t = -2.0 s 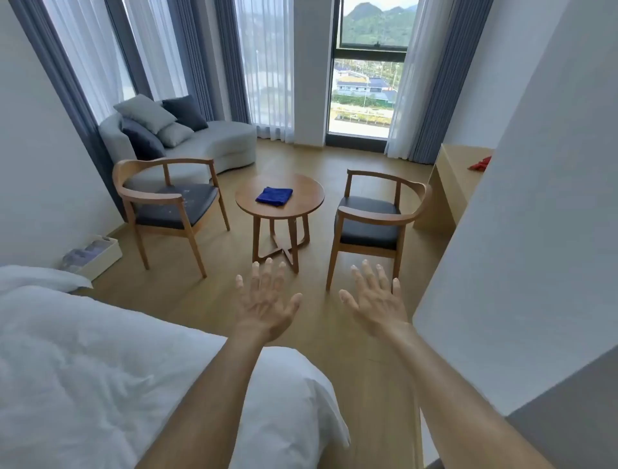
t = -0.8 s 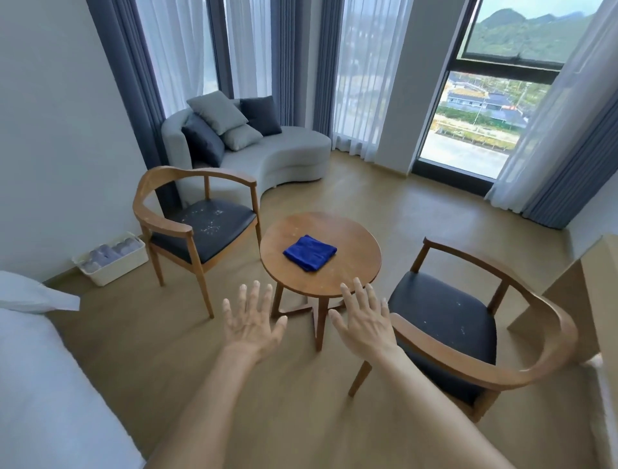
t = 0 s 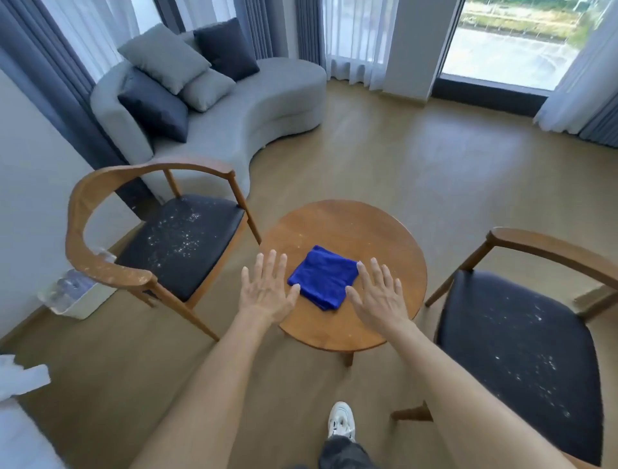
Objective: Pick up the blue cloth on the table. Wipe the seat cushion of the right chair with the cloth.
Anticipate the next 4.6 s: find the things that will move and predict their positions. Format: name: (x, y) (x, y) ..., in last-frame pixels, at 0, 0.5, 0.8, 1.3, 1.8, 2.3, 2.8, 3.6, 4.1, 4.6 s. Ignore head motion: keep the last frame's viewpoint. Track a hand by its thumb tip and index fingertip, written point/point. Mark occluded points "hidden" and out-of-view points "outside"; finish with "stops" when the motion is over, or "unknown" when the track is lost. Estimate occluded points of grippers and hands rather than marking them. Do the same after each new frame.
blue cloth: (324, 278) (324, 278) (324, 278) (324, 278) (321, 281) (315, 288) (311, 295) (412, 298) (551, 354) (577, 346)
left hand: (296, 280)/(280, 249) (304, 241)/(305, 220) (307, 243)/(312, 226) (318, 258)/(330, 242) (313, 259)/(323, 254) (298, 270)/(296, 271) (292, 262)/(296, 258) (376, 262)/(379, 257) (478, 319)/(474, 302) (493, 315)/(488, 296)
right hand: (349, 284)/(361, 260) (350, 254)/(367, 243) (344, 263)/(355, 260) (351, 270)/(355, 254) (352, 273)/(348, 267) (324, 296)/(326, 291) (312, 298)/(306, 283) (415, 306)/(421, 280) (562, 394)/(561, 353) (597, 379)/(586, 341)

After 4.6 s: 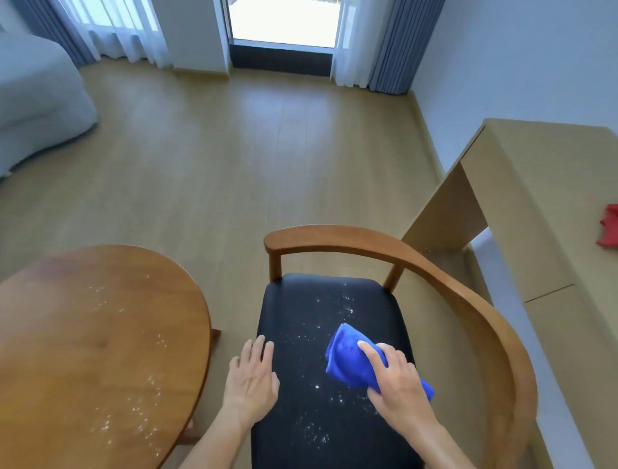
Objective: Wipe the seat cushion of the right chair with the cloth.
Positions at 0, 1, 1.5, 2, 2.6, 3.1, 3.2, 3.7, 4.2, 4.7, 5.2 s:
blue cloth: (365, 363) (346, 286) (330, 373) (330, 293) (293, 294) (334, 384) (342, 323) (344, 421) (366, 335) (355, 362) (349, 349)
left hand: (274, 369)/(269, 338) (284, 350)/(275, 330) (286, 324)/(277, 305) (284, 322)/(279, 305) (263, 331)/(253, 316) (284, 338)/(278, 316) (293, 346)/(286, 319) (296, 354)/(286, 321) stops
right hand: (381, 414)/(365, 363) (338, 301)/(340, 275) (339, 389)/(324, 377) (329, 299)/(327, 278) (300, 302)/(288, 286) (344, 373)/(334, 380) (356, 326)/(337, 317) (353, 409)/(340, 416) (370, 362)/(367, 335) (354, 388)/(349, 359) (350, 364)/(348, 337)

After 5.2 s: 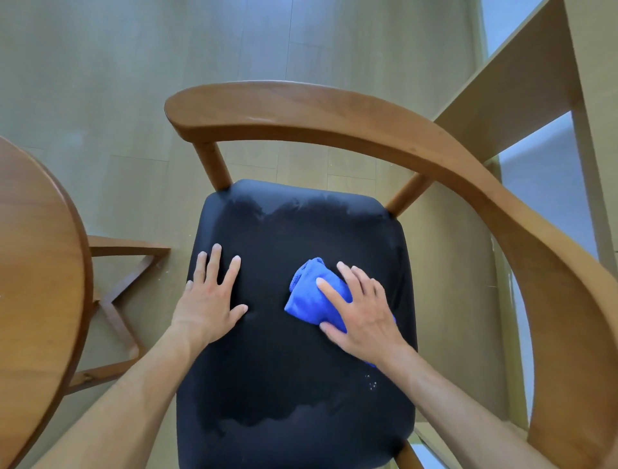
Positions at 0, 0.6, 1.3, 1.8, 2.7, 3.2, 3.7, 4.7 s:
blue cloth: (326, 300) (303, 424) (370, 275) (351, 449) (383, 329) (370, 309) (339, 323) (285, 411)
left hand: (248, 300)/(234, 253) (247, 300)/(235, 253) (246, 308)/(248, 267) (244, 351)/(249, 301) (233, 368)/(240, 321) (225, 380)/(233, 332) (220, 382)/(232, 333) (217, 384)/(232, 334)
right hand: (327, 321)/(327, 282) (313, 423)/(289, 428) (368, 297)/(364, 269) outside/(340, 468) (393, 344)/(381, 306) (369, 323)/(376, 281) (343, 325)/(336, 281) (309, 435)/(275, 406)

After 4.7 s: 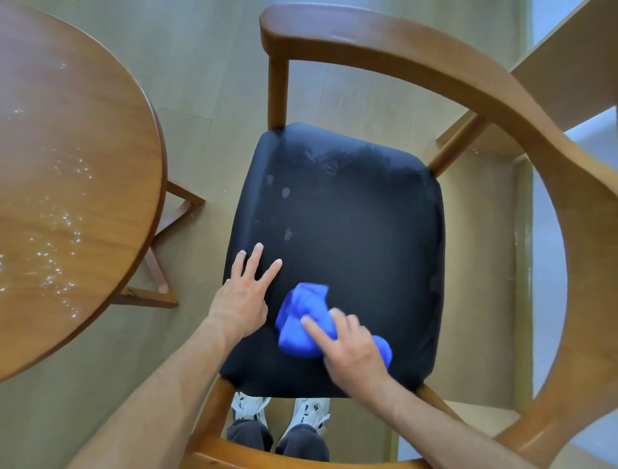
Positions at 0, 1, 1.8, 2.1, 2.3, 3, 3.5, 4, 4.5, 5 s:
blue cloth: (319, 327) (301, 204) (307, 191) (303, 243) (313, 246) (290, 168) (281, 337) (293, 182) (277, 291) (298, 281)
left hand: (260, 294)/(277, 252) (264, 294)/(249, 247) (261, 296)/(245, 251) (286, 251)/(286, 210) (318, 253)/(338, 215) (294, 180)/(289, 139) (258, 366)/(295, 335) (281, 192)/(296, 161) (259, 317)/(281, 280) (282, 278)/(306, 248)
right hand: (340, 350)/(310, 321) (315, 226)/(296, 195) (319, 213)/(304, 181) (320, 239)/(317, 211) (386, 241)/(391, 222) (376, 250)/(389, 224) (378, 248)/(390, 224) (378, 249)/(391, 223) (376, 250)/(388, 224) (371, 247)/(379, 220)

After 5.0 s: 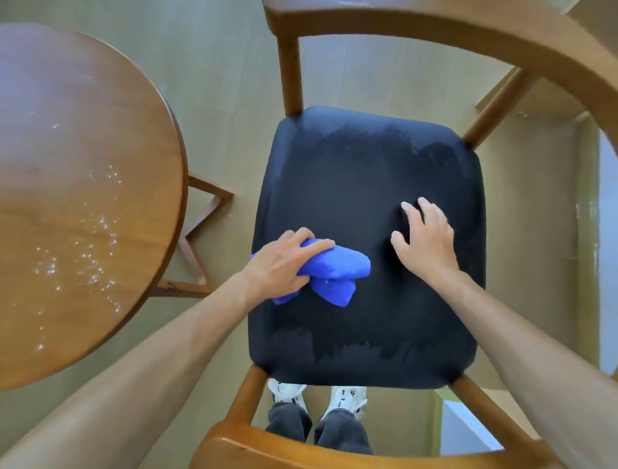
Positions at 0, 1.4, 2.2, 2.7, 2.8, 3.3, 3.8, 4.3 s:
blue cloth: (322, 271) (440, 319) (296, 338) (404, 292) (409, 279) (412, 279) (422, 266) hidden
left hand: (305, 268)/(328, 236) (280, 279)/(294, 247) (272, 269)/(293, 247) (275, 274)/(295, 249) (275, 274)/(295, 249) (279, 273)/(295, 247) (353, 254)/(364, 193) unknown
right hand: (399, 231)/(407, 202) (453, 315)/(424, 308) (312, 360)/(292, 339) (429, 294)/(400, 269) (436, 277)/(407, 246) (446, 272)/(431, 239) (469, 252)/(443, 252) unknown

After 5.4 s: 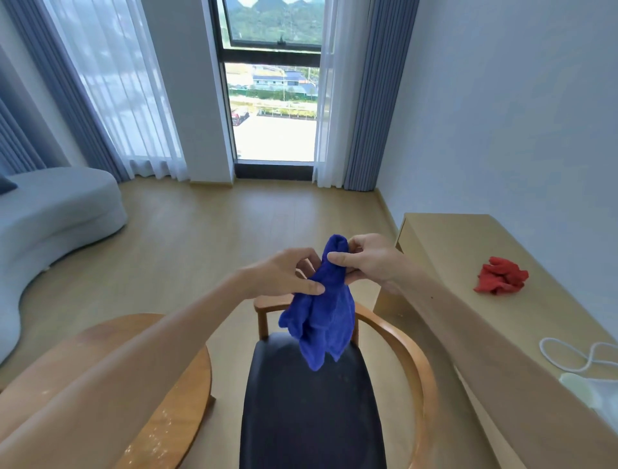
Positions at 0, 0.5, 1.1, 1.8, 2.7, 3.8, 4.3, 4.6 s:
blue cloth: (323, 305) (329, 289) (316, 297) (311, 286) (306, 284) (312, 280) (309, 278) (302, 266)
left hand: (325, 286)/(323, 273) (267, 243)/(279, 252) (309, 262)/(314, 249) (268, 237)/(281, 250) (277, 252)/(278, 252) (285, 247)/(299, 230) (293, 235)/(293, 240) (292, 222)/(298, 219)
right hand: (327, 257)/(336, 257) (359, 263)/(346, 264) (346, 250)/(338, 256) (339, 263)/(330, 263) (330, 281)/(323, 278) (330, 241)/(323, 245) (315, 232)/(312, 237) (287, 256)/(292, 227)

